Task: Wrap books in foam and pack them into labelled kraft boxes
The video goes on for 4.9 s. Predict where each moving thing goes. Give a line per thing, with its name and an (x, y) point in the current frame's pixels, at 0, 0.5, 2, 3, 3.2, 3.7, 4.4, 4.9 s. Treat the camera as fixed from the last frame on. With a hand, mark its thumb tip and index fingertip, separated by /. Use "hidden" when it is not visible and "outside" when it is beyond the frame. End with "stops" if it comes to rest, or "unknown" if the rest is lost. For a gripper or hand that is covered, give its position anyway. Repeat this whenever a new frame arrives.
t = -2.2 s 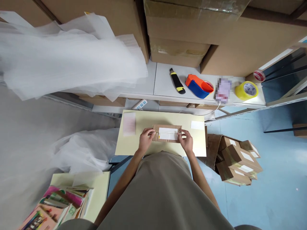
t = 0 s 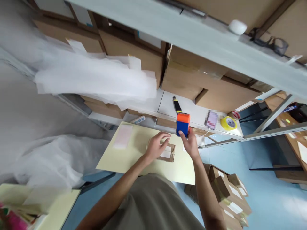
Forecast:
small kraft box with white label: (166, 153) (166, 153) (166, 153) (166, 153) (166, 153) (159, 150) (162, 152) (163, 152)
orange and blue tape dispenser: (183, 125) (161, 144) (154, 163) (150, 145) (148, 144) (146, 145) (151, 148) (166, 152)
left hand: (168, 138)/(171, 138) (154, 154)/(154, 154) (131, 146)/(134, 151) (146, 147)/(147, 149) (147, 147)/(148, 148) (150, 155)/(149, 137) (152, 152)/(154, 146) (152, 155)/(154, 147)
right hand: (180, 130)/(183, 130) (156, 151)/(158, 147) (150, 163)/(162, 166) (146, 144)/(157, 149) (144, 143)/(155, 147) (142, 145)/(154, 148) (148, 148)/(160, 151) (164, 153)/(173, 155)

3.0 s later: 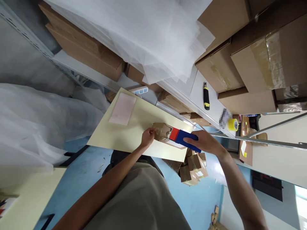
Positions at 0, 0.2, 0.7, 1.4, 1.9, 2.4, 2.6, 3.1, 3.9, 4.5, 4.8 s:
small kraft box with white label: (166, 134) (166, 134) (168, 135) (169, 136) (172, 137) (172, 139) (173, 139) (174, 140) (177, 140) stops
orange and blue tape dispenser: (185, 139) (183, 138) (180, 139) (184, 142) (187, 144) (186, 143) (186, 144) (187, 144) (198, 147) (194, 146) (194, 146)
left hand: (155, 130)/(156, 131) (156, 130)/(156, 131) (166, 142)/(168, 123) (165, 137)/(169, 132) (164, 140)/(168, 133) (168, 138)/(169, 131) (174, 136)/(172, 128) (174, 136)/(171, 126) stops
right hand: (182, 139)/(191, 145) (180, 137)/(190, 143) (178, 139)/(190, 144) (182, 142)/(194, 147) (184, 144)/(191, 147) (183, 143)/(186, 142) (183, 143)/(185, 142) (184, 144)/(184, 142) (195, 146)/(197, 148) (191, 147)/(191, 146) (190, 149)/(189, 146)

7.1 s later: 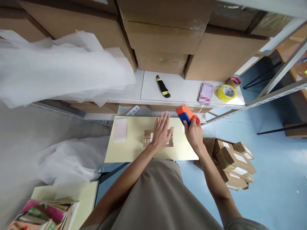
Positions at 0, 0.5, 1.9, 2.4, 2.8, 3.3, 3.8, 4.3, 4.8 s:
small kraft box with white label: (157, 138) (157, 138) (153, 129) (151, 135) (150, 132) (150, 134) (150, 136) (150, 133) (149, 132)
orange and blue tape dispenser: (187, 116) (183, 89) stops
left hand: (172, 128)/(169, 114) (180, 114)/(183, 100) (140, 146)/(142, 142) (138, 143)/(139, 136) (139, 137)/(136, 129) (134, 137)/(134, 134) (135, 137)/(136, 135) (134, 134)/(135, 134) (117, 133)/(117, 132)
right hand: (185, 122)/(188, 121) (184, 95)/(184, 90) (165, 143)/(166, 141) (166, 139)/(166, 136) (165, 135)/(166, 133) (167, 136)/(166, 137) (166, 136)/(167, 136) (167, 133)/(168, 134) (124, 130)/(129, 125)

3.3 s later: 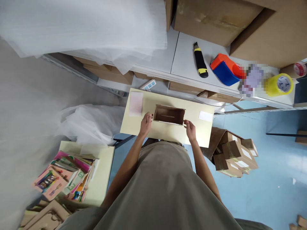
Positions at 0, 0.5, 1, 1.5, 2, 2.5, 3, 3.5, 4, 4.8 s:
pink book wrapped in white foam: (136, 103) (136, 103) (136, 103) (136, 103) (136, 106) (132, 110) (158, 122) (175, 108) (173, 116) (171, 119)
left hand: (152, 115)/(150, 111) (153, 114)/(153, 112) (151, 111)/(152, 111) (133, 106)/(133, 105) (132, 109)/(131, 106) (130, 110)/(134, 107) (153, 119)/(153, 118) (167, 110)/(168, 108) (164, 115)/(169, 115) (165, 119)/(170, 118)
right hand: (187, 121)/(183, 121) (185, 120)/(185, 120) (185, 117)/(185, 118) (146, 105)/(150, 101) (137, 110)/(138, 110) (136, 117)/(136, 115) (166, 120)/(164, 117) (180, 118)/(178, 114) (178, 122)/(182, 111) (177, 123)/(177, 115)

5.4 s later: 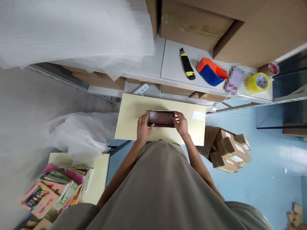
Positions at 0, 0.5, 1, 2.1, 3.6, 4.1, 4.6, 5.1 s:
small kraft box with white label: (162, 119) (163, 118) (160, 120) (169, 121) (172, 121) stops
orange and blue tape dispenser: (212, 72) (212, 72) (212, 72) (212, 72) (205, 91) (183, 111) (162, 123) (153, 134)
left hand: (153, 123)/(150, 114) (159, 123)/(150, 111) (151, 118)/(150, 115) (158, 120)/(159, 120) (192, 108)/(192, 104) (171, 122)/(171, 116) (147, 122)/(147, 114) (136, 130)/(142, 122)
right hand: (174, 117)/(173, 112) (172, 113)/(176, 110) (170, 123)/(172, 115) (181, 122)/(180, 123) (206, 101)/(205, 98) (183, 122)/(181, 117) (160, 126)/(161, 124) (149, 141)/(157, 135)

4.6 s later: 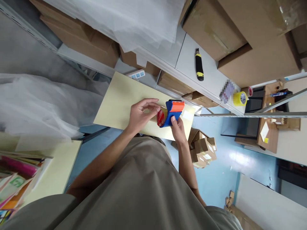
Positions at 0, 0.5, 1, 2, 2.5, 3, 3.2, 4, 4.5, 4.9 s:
orange and blue tape dispenser: (171, 113) (162, 122) (162, 125) (169, 124) (174, 118) (165, 112) (166, 112) (163, 115) (172, 118) (176, 122)
left hand: (162, 108)/(159, 101) (155, 113)/(157, 107) (155, 113)/(156, 112) (153, 112)/(154, 113) (148, 108)/(147, 109) (152, 110)/(151, 110) (152, 111)/(153, 110) (160, 121)/(162, 111) (158, 119)/(160, 113) (156, 120)/(159, 114)
right hand: (172, 116)/(167, 114) (158, 129)/(162, 124) (158, 131)/(166, 127) (165, 125)/(174, 127) (170, 118)/(182, 123) (161, 110)/(172, 115) (160, 110)/(172, 114) (158, 114)/(170, 116) (167, 117)/(177, 119) (173, 121)/(180, 122)

